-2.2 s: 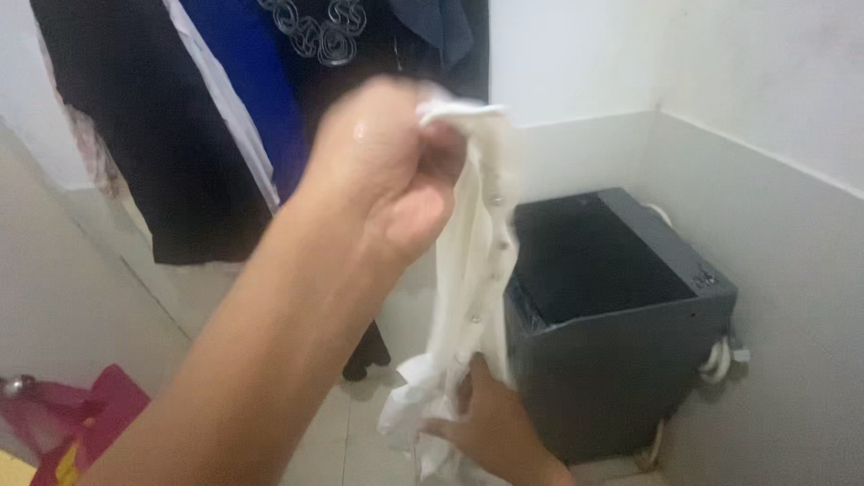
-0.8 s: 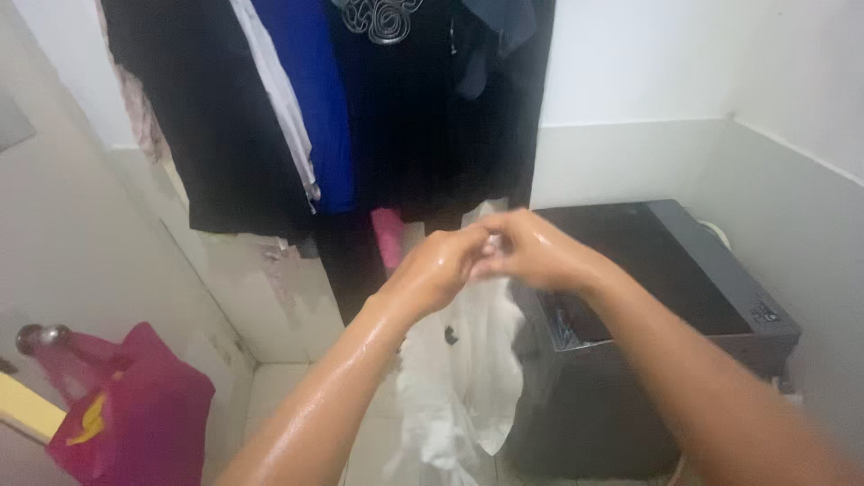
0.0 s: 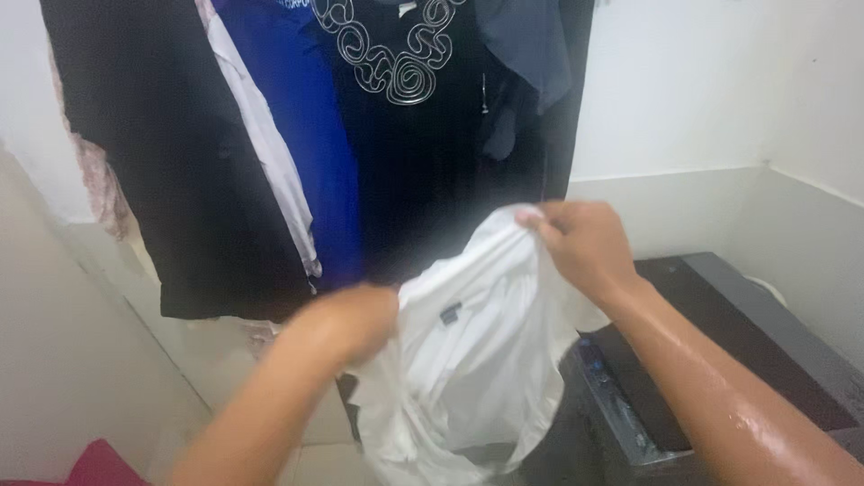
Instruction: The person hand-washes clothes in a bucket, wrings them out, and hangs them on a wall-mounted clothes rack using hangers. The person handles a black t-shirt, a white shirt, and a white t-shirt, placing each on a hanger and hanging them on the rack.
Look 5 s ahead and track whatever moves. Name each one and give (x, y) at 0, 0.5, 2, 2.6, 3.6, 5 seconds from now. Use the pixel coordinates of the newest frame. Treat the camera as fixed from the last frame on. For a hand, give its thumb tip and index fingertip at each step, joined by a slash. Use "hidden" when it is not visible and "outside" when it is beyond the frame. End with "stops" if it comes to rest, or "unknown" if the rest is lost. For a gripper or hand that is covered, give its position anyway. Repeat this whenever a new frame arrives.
white collared button-up shirt: (466, 354) (443, 300) (450, 237) (478, 95) (543, 38) (556, 85)
left hand: (375, 327)/(378, 329) (374, 205)/(370, 205) (434, 107)/(446, 151) outside outside outside/(580, 5)
right hand: (523, 217)/(533, 213) (502, 177)/(510, 186) (528, 145)/(537, 154) (619, 9)/outside outside outside

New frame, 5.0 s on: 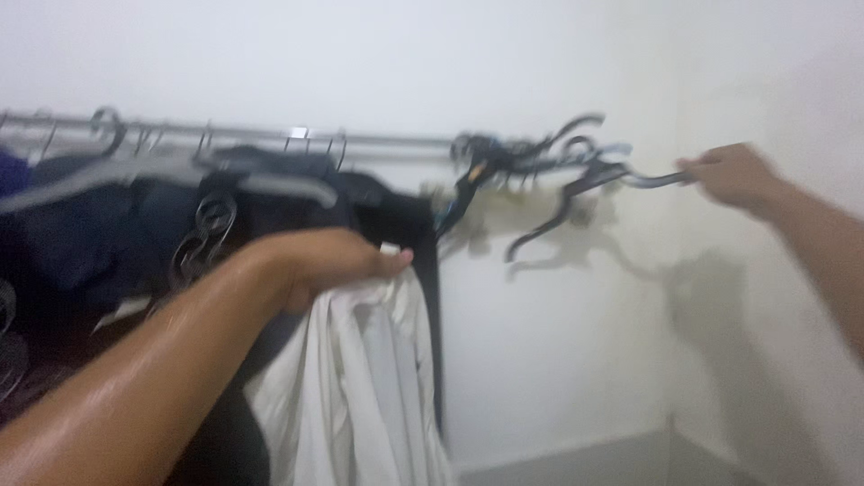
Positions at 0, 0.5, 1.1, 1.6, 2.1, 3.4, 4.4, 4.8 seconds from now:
white collared button-up shirt: (358, 392) outside outside outside outside outside outside (80, 457)
black plastic hanger: (595, 175) (580, 382) outside outside outside hidden outside outside
left hand: (410, 253)/(390, 269) outside/(296, 447) outside outside outside outside outside outside
right hand: (680, 159)/(694, 175) (696, 416)/(713, 431) outside outside outside outside outside (154, 260)/(212, 257)

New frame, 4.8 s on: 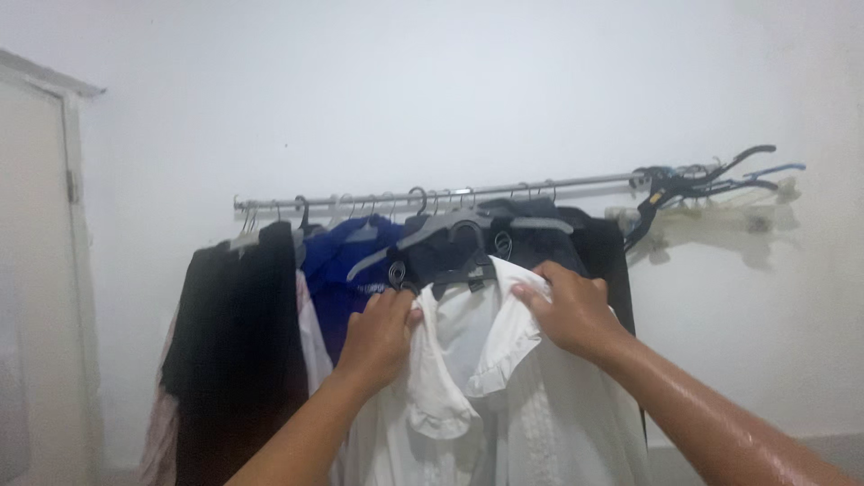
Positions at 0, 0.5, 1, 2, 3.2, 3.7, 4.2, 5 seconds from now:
white collared button-up shirt: (486, 398) (449, 297) (442, 282) (451, 290) (442, 321) (419, 311) (419, 311) hidden
black plastic hanger: (463, 275) (416, 179) (402, 183) (406, 197) (422, 192) (413, 186) (413, 186) hidden
left hand: (415, 316)/(411, 310) (376, 215)/(374, 211) (373, 213)/(374, 211) (394, 202)/(399, 186) (421, 201)/(413, 182) (477, 324)/(473, 272) outside unknown
right hand: (517, 291)/(531, 289) (460, 182)/(467, 190) (429, 168)/(436, 173) (434, 178)/(441, 185) (445, 212)/(444, 185) (478, 274)/(469, 220) outside unknown

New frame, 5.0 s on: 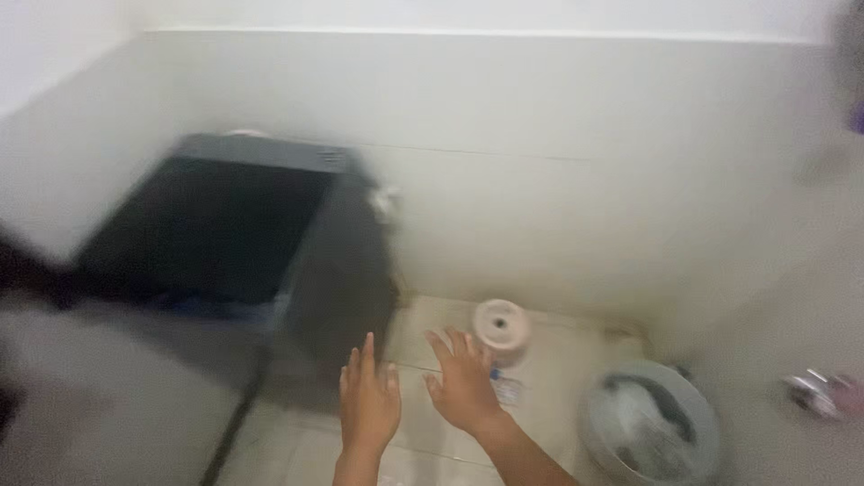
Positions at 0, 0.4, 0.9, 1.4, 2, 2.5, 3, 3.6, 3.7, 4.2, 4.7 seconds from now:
white t-shirt: (640, 429) (640, 429) (640, 429) (640, 422) (623, 428) (638, 478) (774, 456) (777, 360) (769, 322) (673, 334) (675, 325)
left hand: (395, 371)/(366, 340) (576, 393)/(553, 359) (622, 463)/(614, 426) (602, 437)/(601, 413) (586, 432)/(584, 445) outside/(640, 479) (726, 455)/(734, 414) (826, 328)/(828, 328) (811, 276)/(819, 282) (714, 271)/(701, 287) (696, 306)/(656, 296)
right hand: (428, 382)/(430, 334) (626, 428)/(640, 391) outside (612, 444)/(637, 445) (603, 449)/(595, 456) outside (765, 453)/(768, 447) (799, 359)/(767, 336) (786, 356)/(741, 334) (657, 350)/(668, 336) (640, 355)/(662, 349)

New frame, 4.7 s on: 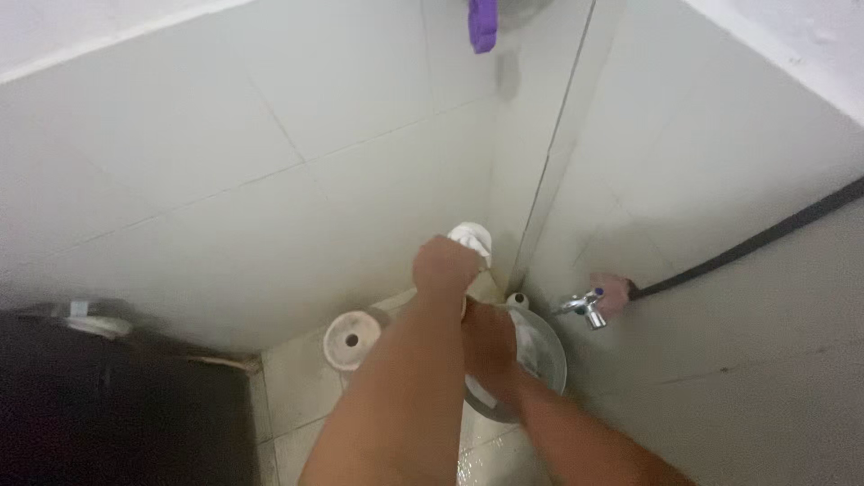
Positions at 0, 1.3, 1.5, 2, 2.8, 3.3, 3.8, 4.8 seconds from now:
white t-shirt: (473, 277) (432, 384) (432, 377) (359, 352) (329, 371) (335, 413) (320, 380) (272, 411)
left hand: (477, 251)/(439, 256) (452, 395)/(429, 332) (452, 382)/(455, 362) (329, 357)/(336, 283) (320, 337)/(287, 334) (375, 419)/(320, 339) (401, 411)/(381, 369) (315, 384)/(319, 354)
right hand: (450, 336)/(470, 312) (406, 299)/(385, 299) (406, 294)/(396, 310) (411, 366)/(342, 388) (315, 444)/(346, 409) (327, 400)/(317, 389) (289, 380)/(258, 348) outside/(306, 455)

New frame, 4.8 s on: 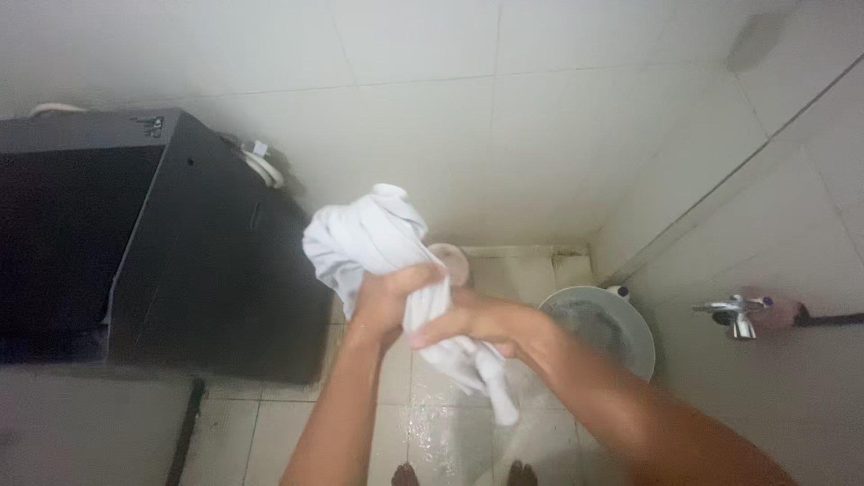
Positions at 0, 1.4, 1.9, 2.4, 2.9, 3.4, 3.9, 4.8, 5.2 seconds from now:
white t-shirt: (405, 277) (370, 250) (359, 245) (367, 248) (386, 345) (385, 304) (376, 336) (397, 360) (373, 348)
left hand: (432, 273)/(435, 255) (424, 250)/(369, 221) (401, 227)/(354, 211) (406, 242)/(362, 210) (330, 384)/(361, 286) (397, 391)/(376, 380) (438, 397)/(437, 359) (374, 325)/(360, 314) (395, 336)/(386, 314)
right hand: (411, 337)/(401, 321) (407, 303)/(422, 264) (412, 299)/(403, 281) (418, 308)/(417, 277) (382, 314)/(358, 300) (330, 298)/(339, 271) (343, 346)/(339, 336) (397, 419)/(402, 399) (404, 414)/(408, 410)

